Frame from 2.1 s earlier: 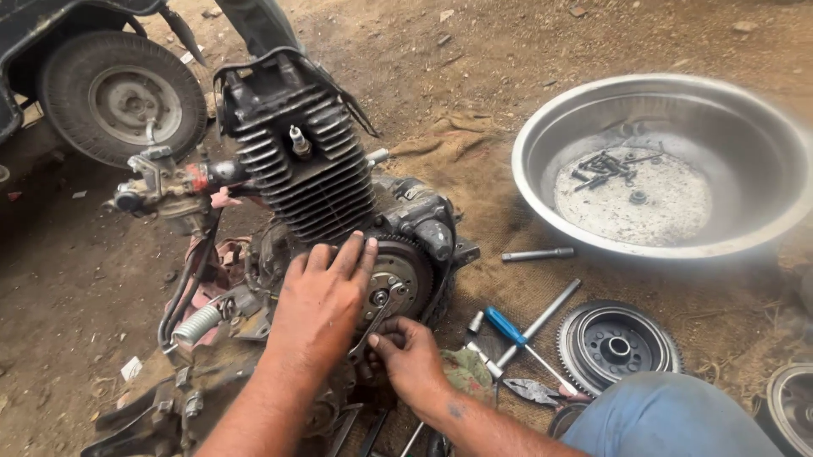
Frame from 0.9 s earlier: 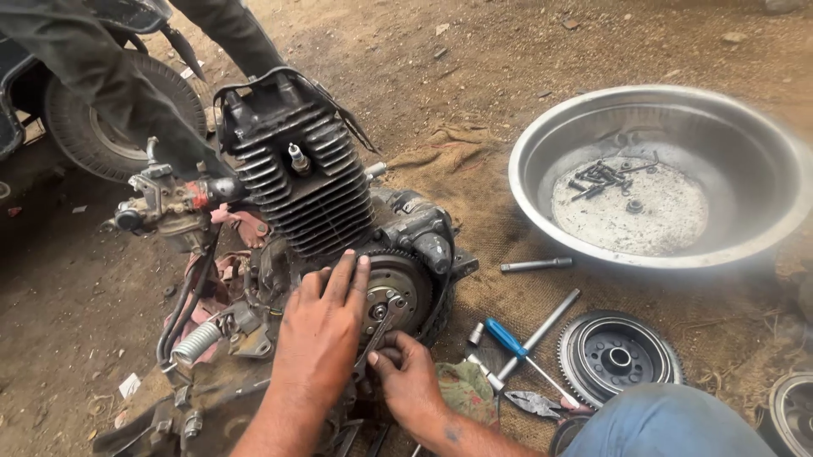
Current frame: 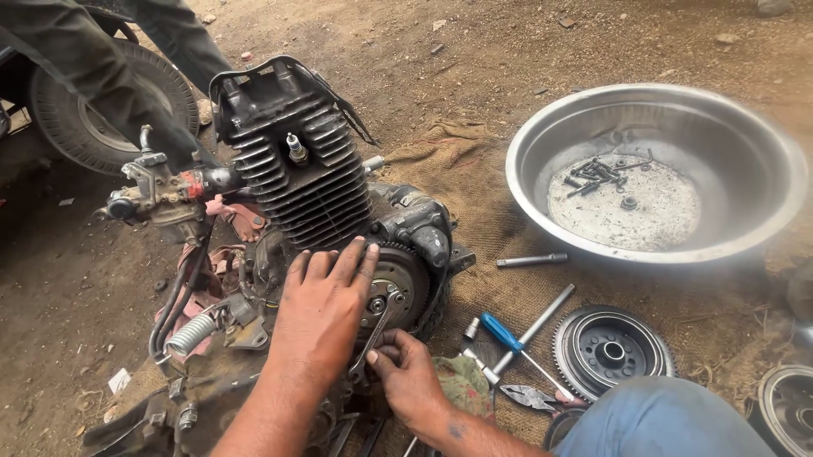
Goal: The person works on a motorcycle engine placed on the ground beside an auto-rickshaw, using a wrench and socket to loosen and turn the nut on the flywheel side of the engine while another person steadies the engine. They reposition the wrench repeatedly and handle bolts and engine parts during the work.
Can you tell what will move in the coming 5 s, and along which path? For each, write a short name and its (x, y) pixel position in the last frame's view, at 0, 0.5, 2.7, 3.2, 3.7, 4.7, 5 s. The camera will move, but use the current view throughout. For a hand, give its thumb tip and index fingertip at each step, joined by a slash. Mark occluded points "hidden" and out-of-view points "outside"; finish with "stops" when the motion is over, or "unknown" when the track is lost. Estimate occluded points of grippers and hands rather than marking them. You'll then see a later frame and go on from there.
open-ended steel spanner: (377, 330) (379, 329) (355, 334) (355, 334) (355, 334) (357, 322) (362, 322)
sliding T-handle socket wrench: (533, 329) (533, 329) (526, 344) (406, 260) (381, 244) (496, 283) (473, 330)
large chrome socket: (470, 355) (470, 355) hidden (332, 319) (324, 311) hidden hidden
green camouflage rag: (462, 383) (462, 383) hidden hidden (459, 369) (409, 389) (409, 389)
right hand: (366, 354)/(364, 350) (368, 353)/(369, 349) (425, 408)/(415, 382) (375, 349)/(353, 351) (348, 340)/(338, 344) (450, 324)/(445, 283) (399, 344)/(375, 296)

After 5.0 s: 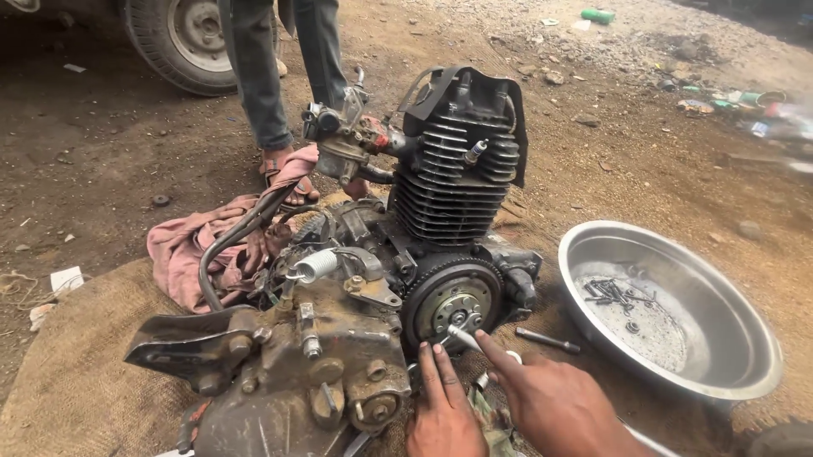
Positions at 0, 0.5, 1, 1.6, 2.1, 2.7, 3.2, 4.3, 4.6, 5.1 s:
open-ended steel spanner: (445, 343) (444, 339) (446, 333) (446, 337) (454, 341) (445, 341) hidden (447, 346) (456, 343) (469, 349)
sliding T-handle socket wrench: (559, 394) (554, 395) (541, 358) (569, 428) hidden hidden hidden hidden outside outside
large chrome socket: hidden hidden (522, 378) (522, 378) (495, 353) (458, 319) (461, 330) hidden hidden hidden
left hand: (456, 405)/(430, 341) (459, 400)/(424, 339) (464, 403)/(448, 367) (457, 407)/(447, 374) (459, 402)/(433, 349) (466, 406)/(431, 344) (469, 397)/(436, 331) (434, 364)/(421, 351) (442, 357)/(429, 348) (455, 374)/(442, 359)
right hand: (496, 379)/(479, 326) (488, 360)/(474, 307) (515, 369)/(487, 310) (523, 410)/(518, 383) (525, 395)/(519, 387) (459, 339)/(463, 317) (470, 343)/(467, 317) (449, 344)/(441, 354) (452, 343)/(446, 358) (460, 343)/(455, 360)

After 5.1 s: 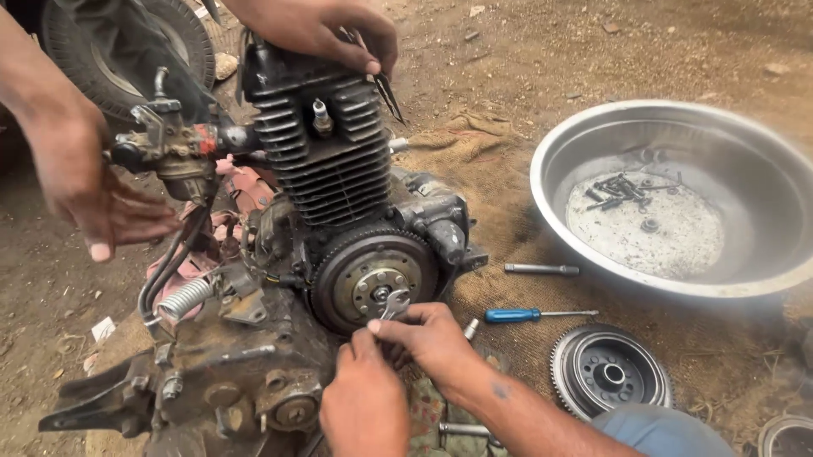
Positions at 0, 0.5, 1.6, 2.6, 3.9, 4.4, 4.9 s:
open-ended steel spanner: (386, 324) (396, 333) (385, 349) (377, 340) (396, 310) stops
left hand: (381, 352)/(372, 338) (376, 358)/(377, 348) (373, 303)/(378, 258) (361, 299)/(369, 254) (361, 293)/(358, 255) (356, 293)/(354, 258) (354, 295)/(350, 258)
right hand: (379, 319)/(381, 336) (398, 332)/(392, 329) (400, 326)/(396, 322) (395, 320)/(385, 320) (403, 308)/(395, 316) (400, 311)/(389, 320) (396, 313)/(385, 322)

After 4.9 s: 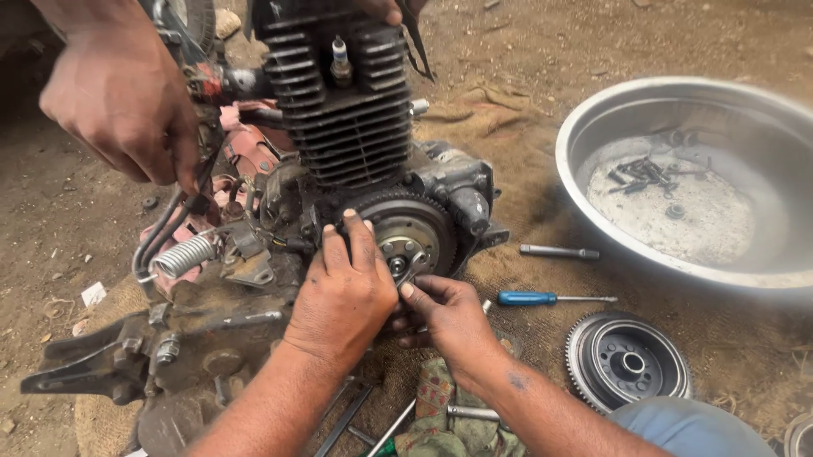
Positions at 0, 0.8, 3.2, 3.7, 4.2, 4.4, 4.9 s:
open-ended steel spanner: (404, 282) (395, 294) (352, 330) stops
sliding T-handle socket wrench: (489, 415) (489, 415) hidden hidden hidden (539, 363) (495, 339)
large chrome socket: hidden hidden (364, 269) (374, 297) (388, 295) (394, 287) (382, 300)
right hand: (405, 287)/(393, 296) (407, 284)/(397, 302) (360, 295)/(360, 266) (403, 324)/(417, 297) (488, 416)/(480, 396) (473, 379)/(489, 329) (428, 342)/(447, 337)

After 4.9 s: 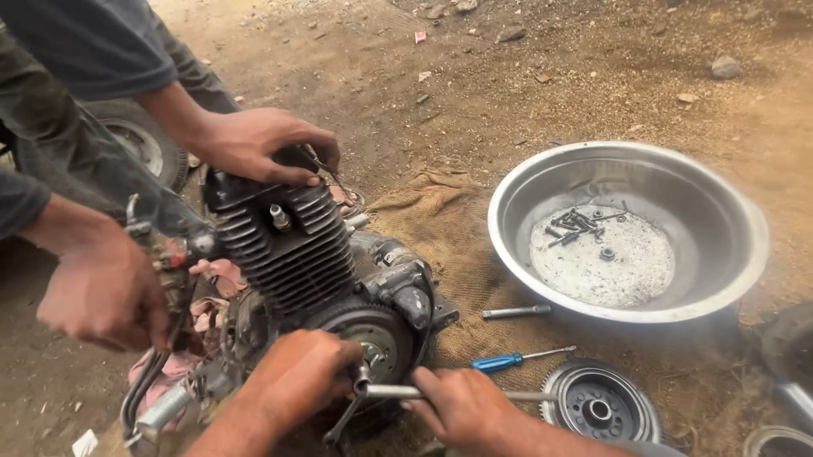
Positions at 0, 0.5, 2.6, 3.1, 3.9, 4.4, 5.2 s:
open-ended steel spanner: (346, 416) hidden (425, 444) (390, 416) (384, 383) (385, 376) (379, 375)
sliding T-handle socket wrench: (457, 394) (445, 393) (511, 440) stops
large chrome socket: (361, 377) (367, 379) (369, 358) stops
right hand: (407, 406)/(424, 397) (407, 422)/(411, 395) (429, 445)/(425, 434) (400, 391)/(396, 381) (404, 359)/(403, 349) (404, 356)/(402, 344) (398, 356)/(396, 345)

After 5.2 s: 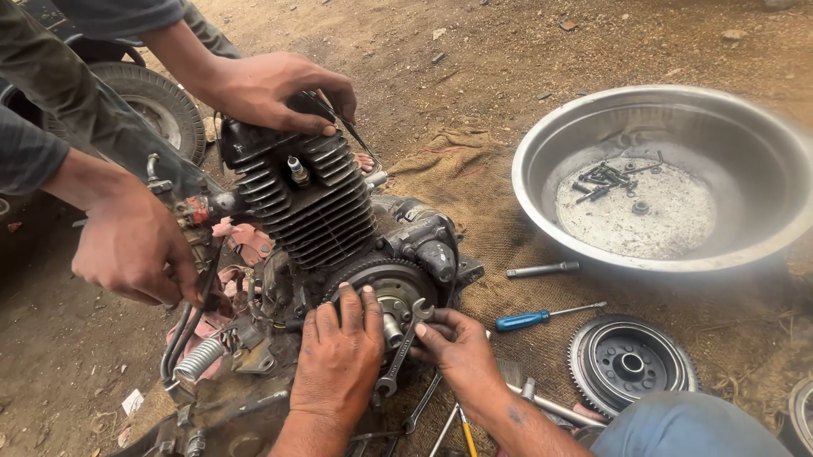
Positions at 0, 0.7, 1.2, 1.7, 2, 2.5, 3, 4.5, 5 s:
open-ended steel spanner: (404, 348) (399, 340) (432, 339) (416, 340) (408, 349) (403, 344) (401, 335) (530, 365) (530, 365)
thin steel spanner: (423, 401) (423, 401) (423, 401) (423, 401) (423, 401) (423, 401) (423, 401) (427, 369) (401, 348)
left hand: (360, 331)/(368, 287) (353, 334)/(361, 280) (349, 330)/(379, 268) (348, 332)/(379, 267) (351, 332)/(381, 269) (353, 331)/(374, 274) (347, 334)/(359, 272) (348, 328)/(360, 274) (340, 334)/(359, 274)
right hand: (423, 328)/(420, 318) (404, 338)/(408, 333) (427, 342)/(430, 336) (416, 347)/(404, 350) (425, 339)/(416, 334) (406, 343)/(397, 347) (401, 345)/(395, 348) (431, 403)/(427, 398) (415, 337)/(413, 327)

